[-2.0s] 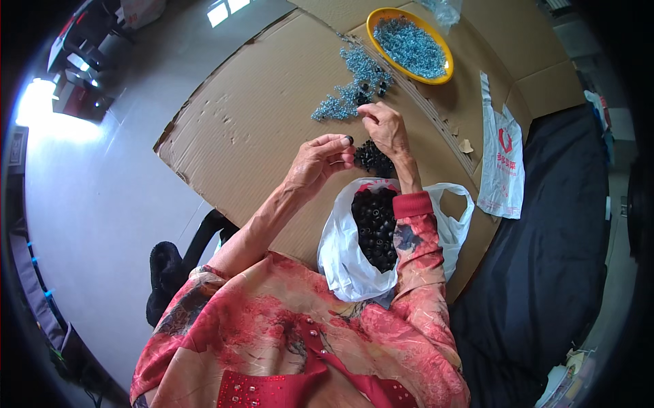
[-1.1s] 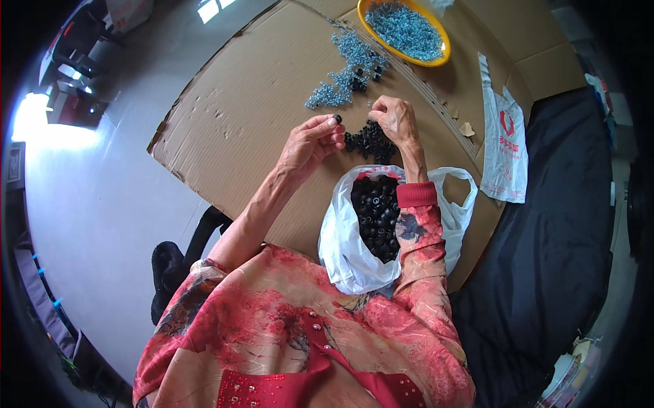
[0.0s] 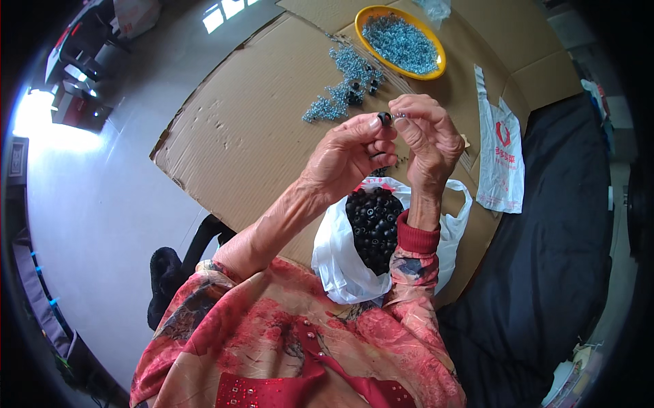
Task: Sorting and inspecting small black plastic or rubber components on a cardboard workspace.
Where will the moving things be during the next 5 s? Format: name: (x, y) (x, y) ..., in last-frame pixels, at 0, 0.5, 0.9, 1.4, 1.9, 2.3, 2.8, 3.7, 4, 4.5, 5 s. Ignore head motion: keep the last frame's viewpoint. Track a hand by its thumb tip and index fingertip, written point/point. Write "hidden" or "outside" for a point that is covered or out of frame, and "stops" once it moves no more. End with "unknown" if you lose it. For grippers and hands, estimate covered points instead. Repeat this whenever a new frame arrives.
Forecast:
round black plastic cap: (384, 119) (389, 120) (385, 114) (348, 107) (355, 108) (393, 122) (401, 126) (408, 137) (412, 133) (407, 135) (411, 139)
small black plastic plug: hidden hidden hidden hidden hidden (410, 121) (412, 123) (417, 130) (422, 128) (416, 129) (417, 135)
left hand: (374, 118)/(386, 120) (377, 121)/(388, 126) (373, 113)/(384, 116) (335, 105)/(349, 110) (339, 105)/(359, 110) (379, 118)/(394, 124) (387, 123)/(400, 128) (396, 131)/(408, 135) (398, 129)/(411, 134) (392, 131)/(406, 132) (397, 134)/(406, 140)
right hand: (398, 121)/(405, 112) (395, 126)/(402, 115) (390, 121)/(393, 105) (379, 126)/(379, 123) (368, 127)/(369, 127) (413, 126)/(414, 113) (415, 129)/(415, 116) (419, 137)/(420, 124) (420, 142)/(429, 125) (407, 143)/(424, 123) (410, 146)/(425, 131)

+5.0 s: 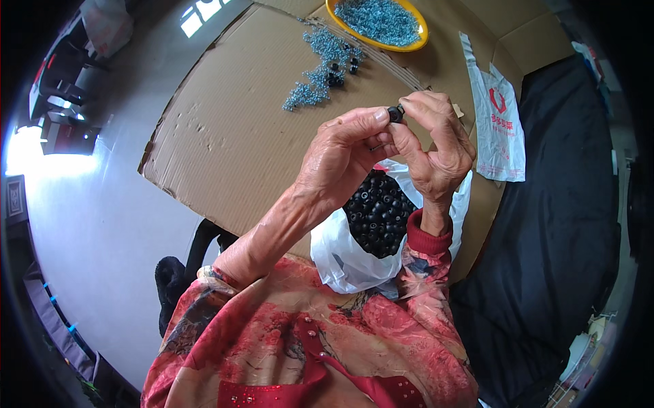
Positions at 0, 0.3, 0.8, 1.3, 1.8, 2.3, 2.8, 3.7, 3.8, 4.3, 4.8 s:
round black plastic cap: (394, 114) (393, 117) (397, 125) (412, 127) (416, 143) hidden hidden hidden hidden hidden hidden
small black plastic plug: (401, 109) (399, 113) (403, 120) (420, 122) (424, 139) hidden hidden hidden hidden hidden hidden
round black plastic cap: hidden hidden hidden hidden hidden hidden hidden (351, 91) (354, 87) (376, 90) (369, 103)
left hand: (378, 111)/(390, 116) (379, 116)/(387, 118) (382, 123)/(393, 127) (394, 124)/(403, 124) (401, 137)/(410, 139) (383, 181)/(386, 183) (380, 203)/(383, 187) (319, 134)/(320, 128) (323, 133)/(323, 126) (353, 100)/(367, 106) (350, 101)/(365, 97)
right hand: (395, 122)/(408, 104) (393, 125)/(407, 108) (397, 130)/(412, 114) (408, 135)/(424, 114) (414, 146)/(427, 128) (403, 176)/(418, 160) (413, 110)/(413, 106) (352, 94)/(352, 87) (357, 92)/(354, 84) (375, 105)/(380, 81) (378, 115)/(379, 80)

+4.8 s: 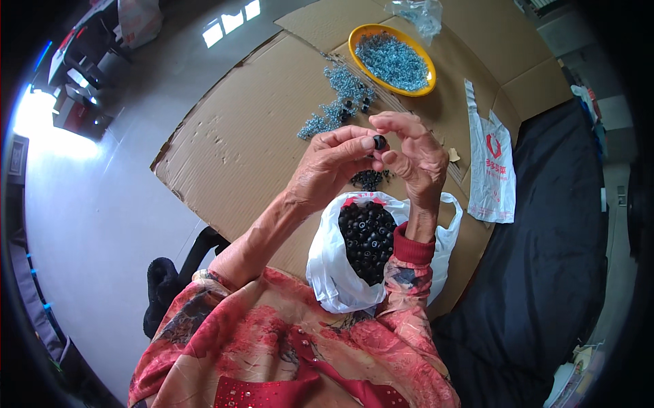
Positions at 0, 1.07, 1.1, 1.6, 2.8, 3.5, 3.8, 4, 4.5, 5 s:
round black plastic cap: (379, 142) (317, 119) (317, 119) (328, 118) (353, 136) (328, 134) (331, 145) (332, 153) (345, 179) (348, 193)
small black plastic plug: hidden hidden hidden hidden hidden hidden hidden hidden (366, 176) (366, 198)
left hand: (364, 138)/(376, 136) (308, 120)/(319, 118) (308, 119)/(320, 118) (314, 119)/(331, 115) (343, 135)/(354, 132) (318, 136)/(330, 136) (319, 145)/(333, 149) (318, 150)/(330, 157) (330, 178)/(352, 177) (330, 192)/(352, 189)
right hand: (386, 152)/(390, 123) (338, 153)/(337, 154) (338, 153)/(337, 155) (356, 140)/(358, 137) (358, 130)/(355, 118) (399, 168)/(395, 162) (396, 169)/(392, 161) (399, 167)/(398, 162) (367, 184)/(369, 172) (373, 207)/(378, 200)

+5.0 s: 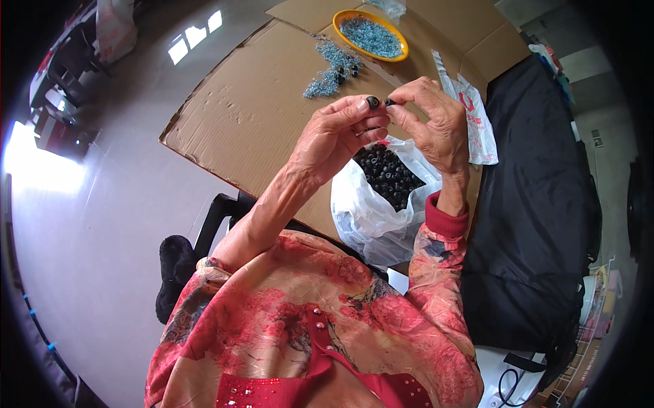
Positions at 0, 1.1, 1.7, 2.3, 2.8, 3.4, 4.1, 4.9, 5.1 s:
round black plastic cap: (373, 102) (390, 78) (388, 75) (390, 81) (391, 78) (389, 73) (388, 87) (395, 92) (396, 93)
small black plastic plug: (388, 102) (405, 78) (395, 72) (398, 78) (398, 74) (396, 69) (392, 85) (400, 89) (402, 90)
left hand: (360, 102)/(375, 100) (379, 73)/(395, 81) (377, 72)/(389, 77) (378, 76)/(391, 82) (378, 74)/(391, 78) (376, 71)/(387, 74) (378, 82)/(387, 88) (386, 87)/(392, 92) (388, 88)/(393, 93)
right hand: (395, 109)/(398, 101) (408, 85)/(408, 73) (398, 78)/(396, 65) (401, 82)/(399, 74) (401, 78)/(400, 66) (389, 84)/(401, 64) (390, 93)/(396, 79) (397, 99)/(405, 85) (399, 99)/(406, 84)

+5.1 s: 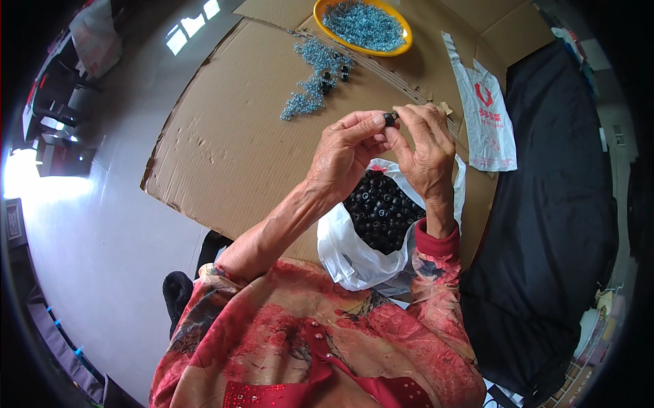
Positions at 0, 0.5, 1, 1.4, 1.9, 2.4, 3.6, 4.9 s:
round black plastic cap: (388, 119) (388, 131) (398, 144) hidden hidden hidden hidden hidden
round black plastic cap: hidden hidden hidden hidden hidden (333, 104) (333, 121) (328, 133)
left hand: (376, 113)/(384, 117) (376, 125)/(384, 129) (372, 123)/(387, 129) (335, 129)/(340, 133) (327, 136)/(325, 131) (334, 144)/(332, 136) (331, 134)/(326, 122) (317, 129)/(329, 130)
right hand: (391, 127)/(401, 109) (390, 135)/(398, 122) (398, 152)/(406, 140) (392, 170)/(400, 161) (347, 93)/(341, 84) (351, 93)/(346, 91) (337, 119)/(330, 111) (331, 140)/(330, 128)

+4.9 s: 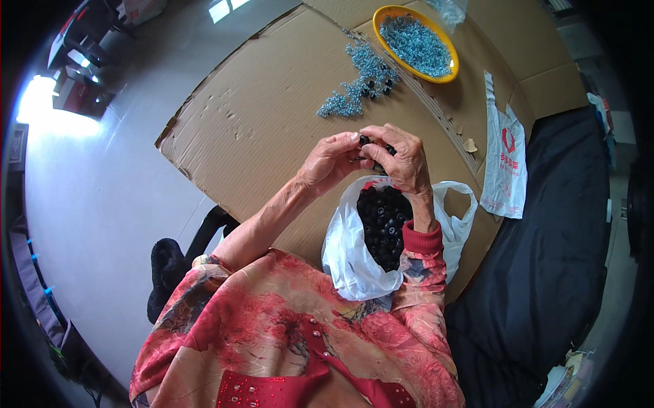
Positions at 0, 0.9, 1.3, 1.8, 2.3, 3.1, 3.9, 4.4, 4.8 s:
round black plastic cap: (364, 141) (345, 132) (355, 131) (362, 139) (343, 121) (338, 127) stops
left hand: (354, 134)/(365, 138) (337, 132)/(348, 134) (346, 128)/(357, 130) (354, 137)/(364, 137) (336, 118)/(346, 120) (330, 127)/(339, 129) (330, 127)/(339, 128) unknown
right hand: (366, 149)/(367, 136) (364, 117)/(368, 116) (372, 138)/(376, 135) (367, 143)/(374, 142) (392, 121)/(391, 120) (374, 140)/(375, 143) (385, 108)/(378, 100) (378, 106)/(377, 100) (381, 114)/(381, 107)

